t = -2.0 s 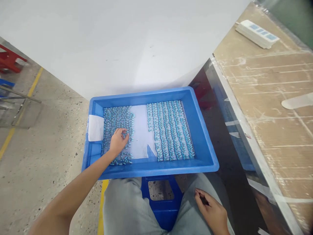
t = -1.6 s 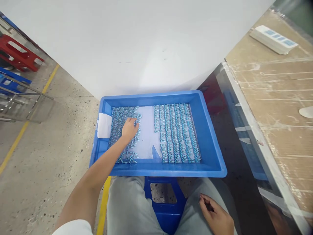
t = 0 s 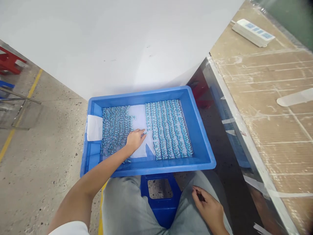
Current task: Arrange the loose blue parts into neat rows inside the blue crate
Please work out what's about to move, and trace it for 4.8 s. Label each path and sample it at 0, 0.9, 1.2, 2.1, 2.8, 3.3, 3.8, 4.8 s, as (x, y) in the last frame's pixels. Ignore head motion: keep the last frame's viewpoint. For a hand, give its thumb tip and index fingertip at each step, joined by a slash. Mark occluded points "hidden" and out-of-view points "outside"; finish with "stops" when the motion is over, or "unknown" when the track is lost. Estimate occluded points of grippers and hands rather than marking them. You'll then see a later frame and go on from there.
small blue part with metal pins: hidden hidden (136, 121) (141, 134) (147, 135) (148, 135) (149, 135) hidden
left hand: (145, 135)/(145, 132) (148, 134)/(148, 130) (139, 127)/(139, 121) (139, 134)/(141, 133) (147, 136)/(146, 133) (148, 137)/(148, 135) (145, 142)/(146, 140) (173, 205)/(173, 195)
right hand: (195, 191)/(194, 188) (195, 191)/(194, 188) (195, 191)/(194, 188) (194, 191)/(193, 187) (194, 191)/(193, 188) (195, 191)/(193, 188) (193, 192)/(191, 189) (130, 127)/(131, 123)

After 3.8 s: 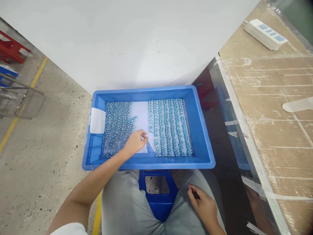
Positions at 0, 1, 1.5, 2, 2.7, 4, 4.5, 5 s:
small blue part with metal pins: hidden (134, 121) (137, 131) (141, 131) (144, 131) (152, 137) (152, 134) hidden
left hand: (146, 138)/(148, 136) (170, 200)/(170, 190) (170, 199)/(170, 191) (171, 200)/(173, 192) unknown
right hand: (191, 190)/(189, 187) (132, 122)/(134, 119) (137, 133)/(136, 130) (140, 133)/(142, 130) (142, 132)/(144, 130) (152, 138)/(153, 135) (152, 136)/(154, 133) (137, 131)/(138, 128)

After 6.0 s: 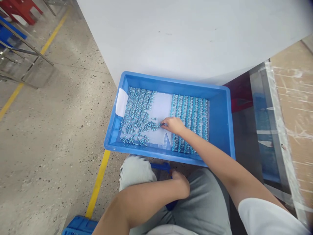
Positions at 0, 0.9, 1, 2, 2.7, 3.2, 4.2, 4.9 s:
small blue part with metal pins: (161, 125) (159, 123) (159, 123) (166, 131) (166, 134) (165, 136) (171, 132) (171, 128)
left hand: (182, 191)/(183, 184) (183, 191)/(183, 183) (183, 191)/(182, 183) (182, 193)/(183, 184) (182, 193)/(183, 185) (181, 194)/(183, 185) (186, 193)/(190, 183) (165, 136)/(166, 132)
right hand: (162, 126)/(163, 123) (158, 125)/(160, 122) (159, 125)/(160, 122) (168, 133)/(167, 130) (167, 136)/(168, 133) (167, 139)/(168, 138) (173, 133)/(172, 132) (170, 130)/(172, 128)

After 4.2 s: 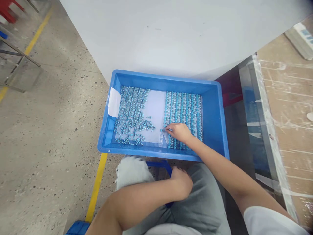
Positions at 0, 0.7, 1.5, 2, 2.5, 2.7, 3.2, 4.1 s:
left hand: (183, 188)/(186, 178) (160, 134)/(161, 130) (163, 129)/(163, 129) (165, 126)/(165, 125) (165, 126)/(165, 125) (165, 126)/(164, 126) (166, 124)/(163, 124) (164, 128)/(164, 125)
right hand: (168, 130)/(167, 129) (165, 127)/(167, 125) (169, 125)/(169, 124) (172, 125)/(169, 124) (171, 126)/(168, 125) (171, 126)/(169, 125) (172, 126)/(169, 125) (167, 126)/(169, 124)

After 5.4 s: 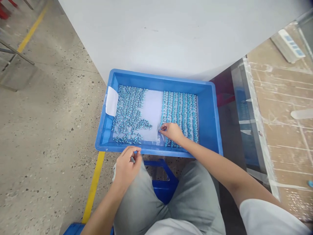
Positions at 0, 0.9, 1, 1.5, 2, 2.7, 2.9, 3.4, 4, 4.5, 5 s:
small blue part with metal pins: (160, 129) (153, 128) (154, 128) (157, 134) (161, 132) (163, 130) hidden hidden hidden hidden hidden
left hand: (137, 153)/(140, 151) (137, 154)/(140, 152) (137, 154)/(140, 151) (137, 154)/(141, 151) (138, 154)/(142, 151) (152, 148)/(155, 142) (158, 143)/(157, 137) (154, 142)/(159, 132) (153, 142)/(159, 133) (156, 133)/(158, 132) (148, 121)/(152, 119)
right hand: (160, 131)/(163, 130) (156, 132)/(156, 130) (157, 132)/(157, 129) (157, 135)/(158, 133) (162, 133)/(163, 131) (173, 129)/(173, 127) (188, 132)/(187, 132) (191, 142)/(188, 142) (179, 138)/(176, 137) (163, 132)/(166, 130) (162, 133)/(165, 131)

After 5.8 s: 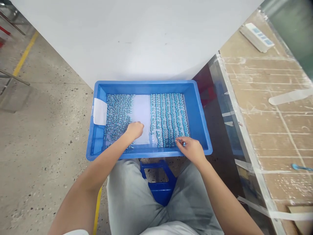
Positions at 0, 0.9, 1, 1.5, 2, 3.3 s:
small blue part with metal pins: (142, 127) (147, 135) (148, 136) (153, 136) (155, 134) (154, 136)
left hand: (140, 129)/(141, 129) (143, 135)/(144, 135) (145, 137)/(145, 136) (153, 138)/(151, 137) (155, 134)/(151, 131) (153, 138)/(152, 135)

